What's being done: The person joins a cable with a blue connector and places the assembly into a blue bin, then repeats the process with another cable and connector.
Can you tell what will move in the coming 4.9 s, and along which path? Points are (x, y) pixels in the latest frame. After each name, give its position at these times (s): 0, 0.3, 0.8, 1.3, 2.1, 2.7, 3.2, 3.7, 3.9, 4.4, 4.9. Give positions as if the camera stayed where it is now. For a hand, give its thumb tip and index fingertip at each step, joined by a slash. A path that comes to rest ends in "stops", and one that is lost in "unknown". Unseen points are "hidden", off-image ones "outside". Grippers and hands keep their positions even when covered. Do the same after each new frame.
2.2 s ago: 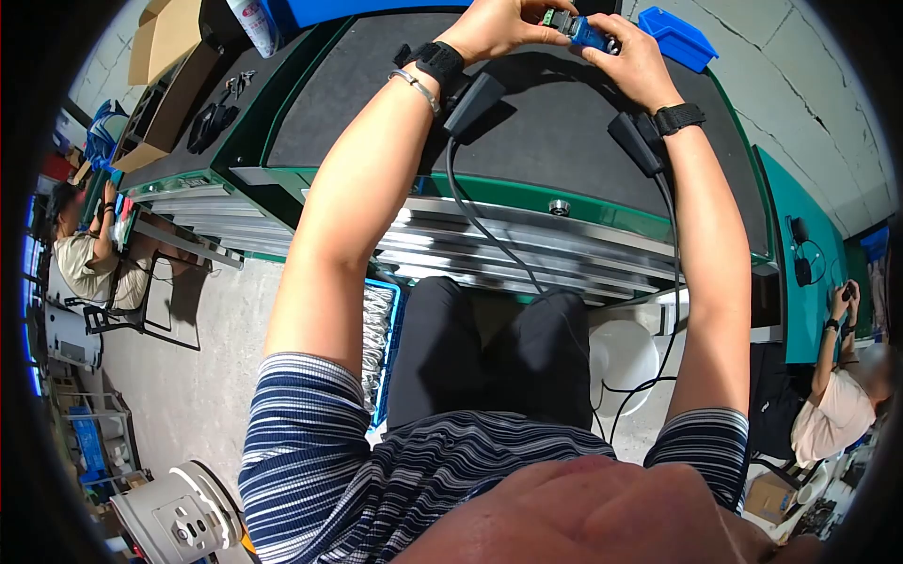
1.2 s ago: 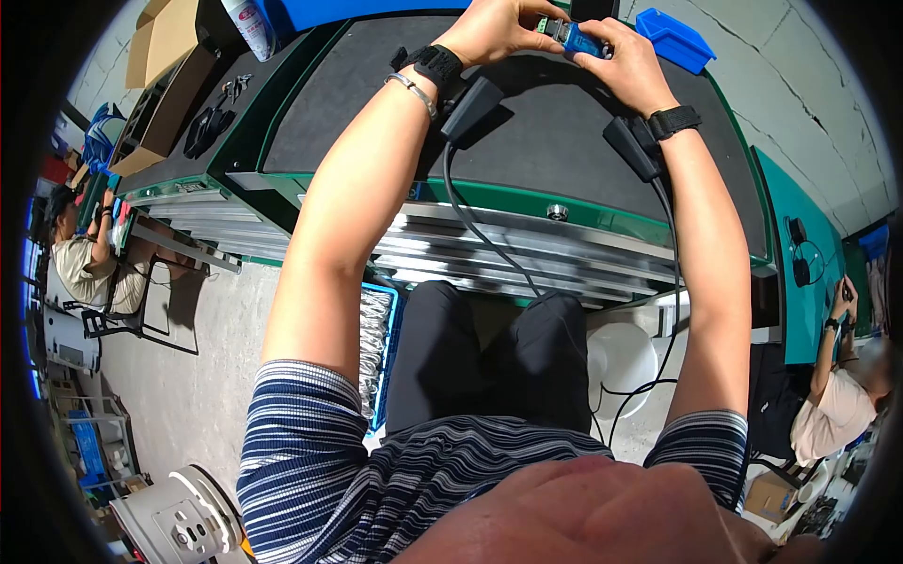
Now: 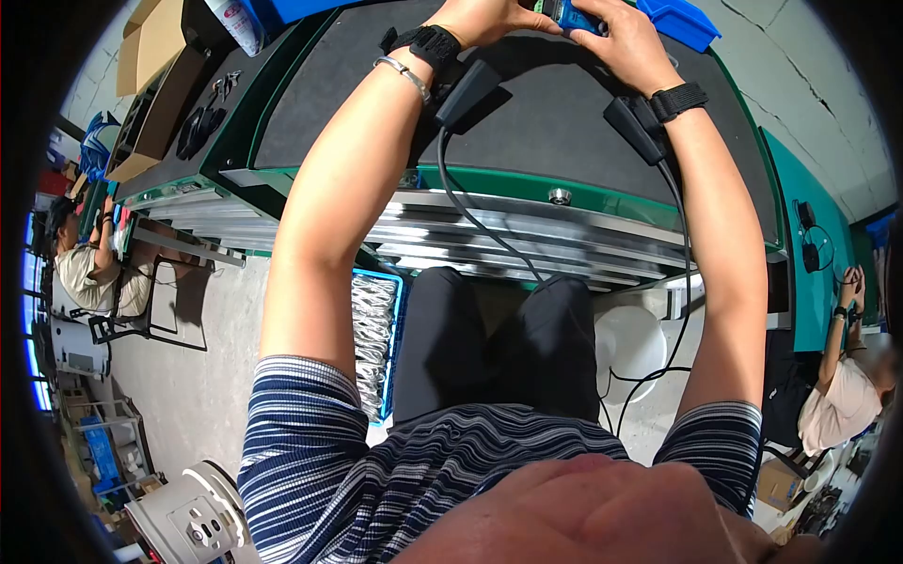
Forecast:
coiled silver cable with blue connector: (571, 16) (577, 10) (589, 12) outside (561, 1) outside (569, 13) (577, 17) (569, 16) (560, 21) (552, 21)
left hand: (551, 28)/outside (555, 23)/outside (585, 49)/(583, 26) (531, 12)/(519, 7) (521, 25)/(513, 13) (529, 14)/(513, 1) (560, 39)/(533, 14) (566, 43)/(547, 29) (554, 39)/(543, 25) (556, 50)/(546, 14) (534, 40)/(524, 19)
right hand: (573, 30)/(576, 10) (580, 22)/(582, 0) outside outside outside outside outside/(592, 7) outside/(585, 4) outside/(569, 6) outside/(565, 10) outside/(547, 5)

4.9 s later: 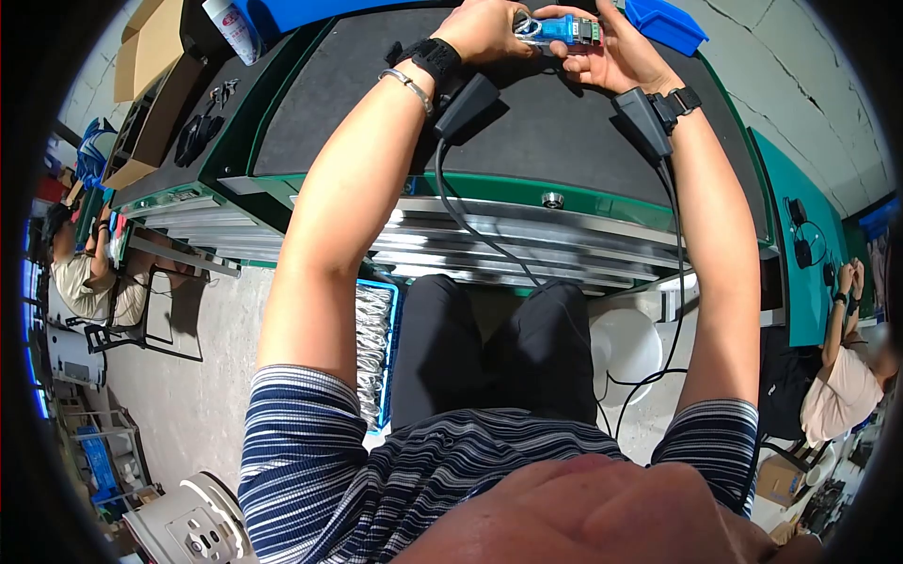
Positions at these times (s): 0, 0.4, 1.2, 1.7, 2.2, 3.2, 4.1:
left hand: (526, 48)/(516, 28) (526, 47)/(515, 27) (526, 42)/(521, 23) (527, 41)/(515, 23) (530, 46)/(520, 23) (537, 67)/(534, 28) (549, 56)/(528, 26)

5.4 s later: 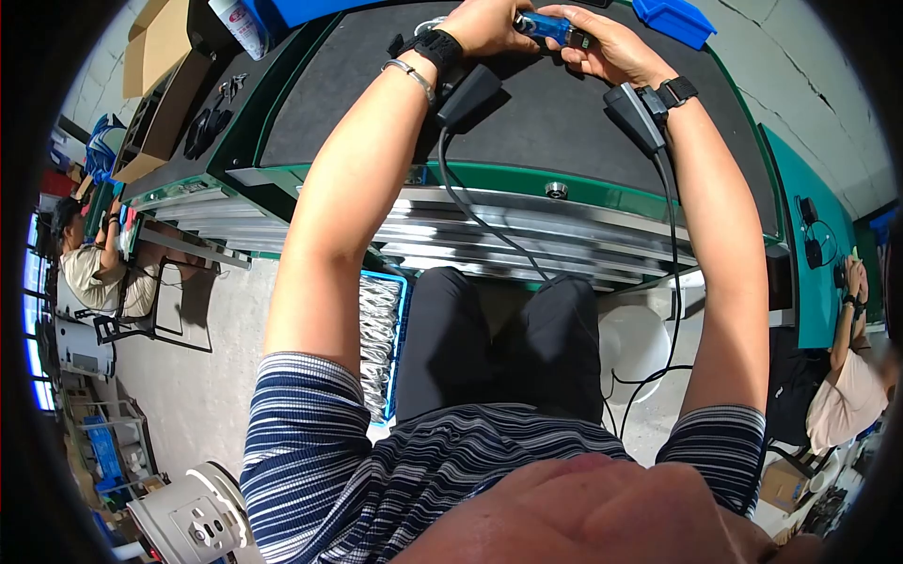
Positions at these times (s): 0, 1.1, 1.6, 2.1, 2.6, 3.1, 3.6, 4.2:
coiled silver cable with blue connector: (533, 24) (536, 26) (538, 34) (539, 36) (542, 32) (541, 29) (541, 34) (513, 28)
left hand: (533, 43)/(523, 18) (534, 37)/(533, 17) (523, 48)/(518, 20) (518, 53)/(493, 42) (522, 55)/(508, 40) (520, 50)/(499, 37) (524, 55)/(499, 45) (490, 63)/(479, 69)
right hand: (563, 5)/(537, 19) (547, 45)/(547, 24) (560, 44)/(564, 24) (556, 58)/(552, 31) (567, 51)/(562, 24) (564, 50)/(562, 23) (551, 61)/(556, 45) (575, 36)/(573, 19)

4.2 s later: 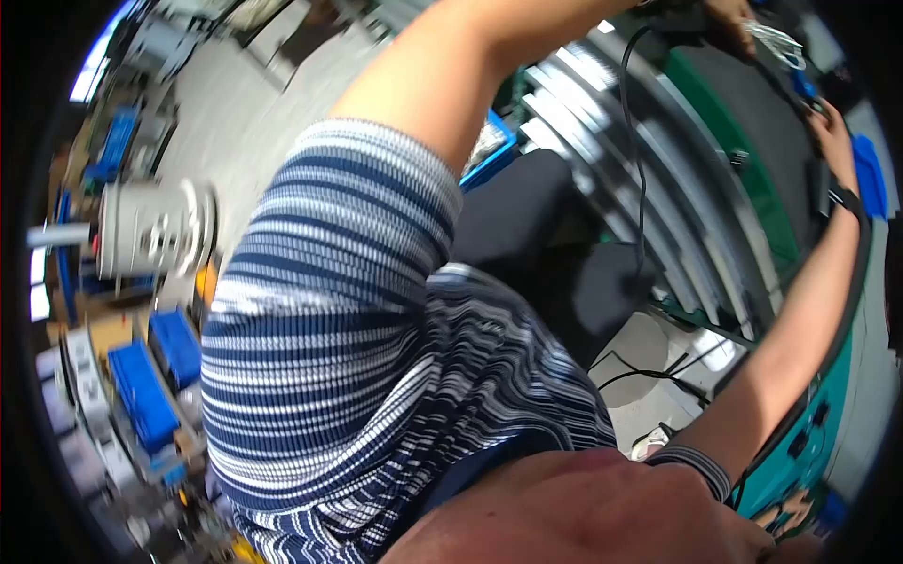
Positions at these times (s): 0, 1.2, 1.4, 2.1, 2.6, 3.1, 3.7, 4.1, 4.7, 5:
coiled silver cable with blue connector: (779, 49) (432, 155) (436, 156) (431, 147) (431, 146) hidden hidden hidden hidden hidden
coiled silver cable with blue connector: hidden hidden hidden hidden hidden hidden (462, 151) (408, 61) (830, 74) (831, 93)
left hand: (746, 50)/(733, 46) (446, 163)/(444, 168) (450, 167)/(444, 172) (450, 162)/(440, 161) (448, 164)/(437, 154) (455, 156)/(450, 158) (459, 142)/(454, 151) (418, 64)/(421, 75) (805, 42)/(793, 29) (807, 74)/(807, 55)
right hand: (804, 106)/(810, 96) (856, 138)/(844, 118) (860, 143)/(852, 129) (859, 146)/(853, 132) (857, 140)/(848, 124) (835, 111)/(838, 115) (853, 140)/(842, 117) (820, 104)/(820, 100) (822, 92)/(818, 73) (846, 96)/(836, 76)

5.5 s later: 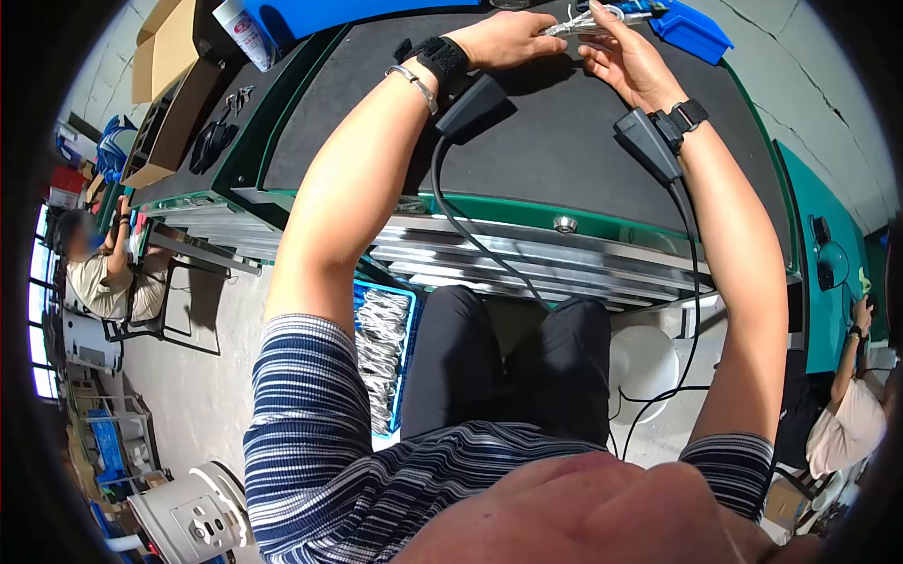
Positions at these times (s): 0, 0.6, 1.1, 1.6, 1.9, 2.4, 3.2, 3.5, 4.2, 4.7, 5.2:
left hand: (566, 48)/(555, 35) (579, 74)/(564, 66) (573, 50)/(558, 51) (549, 2)/(559, 44) (581, 66)/(569, 56) (578, 95)/(562, 70) (581, 62)/(577, 60) (579, 47)/(582, 65) (561, 54)/(560, 57) (547, 30)/(529, 15) (552, 23)/(526, 12)
right hand: (598, 8)/(581, 23) (595, 12)/(585, 23) (590, 11)/(577, 21) (610, 3)/(597, 9) (618, 6)/(602, 15) (600, 12)/(589, 21) (600, 6)/(600, 35) (606, 3)/(596, 25) (587, 21)/(582, 28) (589, 27)/(586, 31) (589, 26)/(579, 18)

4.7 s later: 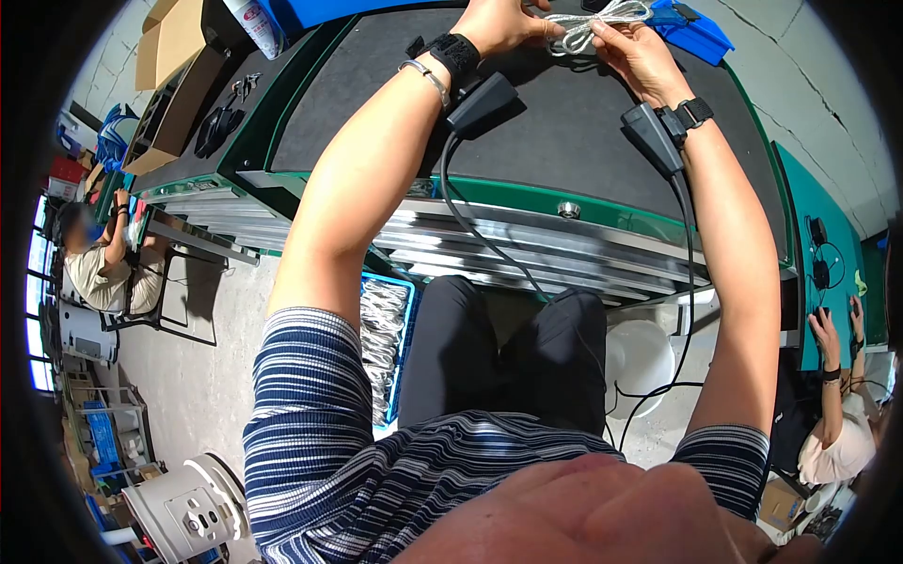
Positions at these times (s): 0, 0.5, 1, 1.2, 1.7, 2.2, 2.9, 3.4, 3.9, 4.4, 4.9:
left hand: (555, 27)/(538, 11) (560, 20)/(535, 8) (554, 16)/(543, 21) (557, 17)/(547, 23) (570, 60)/(563, 35) (582, 54)/(568, 47) (595, 60)/(582, 71) (587, 62)/(575, 55) (581, 31)/(588, 55) (578, 26)/(563, 7) (570, 6)/outside
right hand: (596, 25)/(592, 29) (596, 24)/(586, 16) (597, 23)/(598, 13) (596, 19)/(596, 10) (577, 31)/(574, 24) (591, 15)/(582, 18) outside/(591, 11) outside/(609, 14) (613, 0)/(615, 11) (623, 1)/(627, 11) (623, 3)/(624, 15)

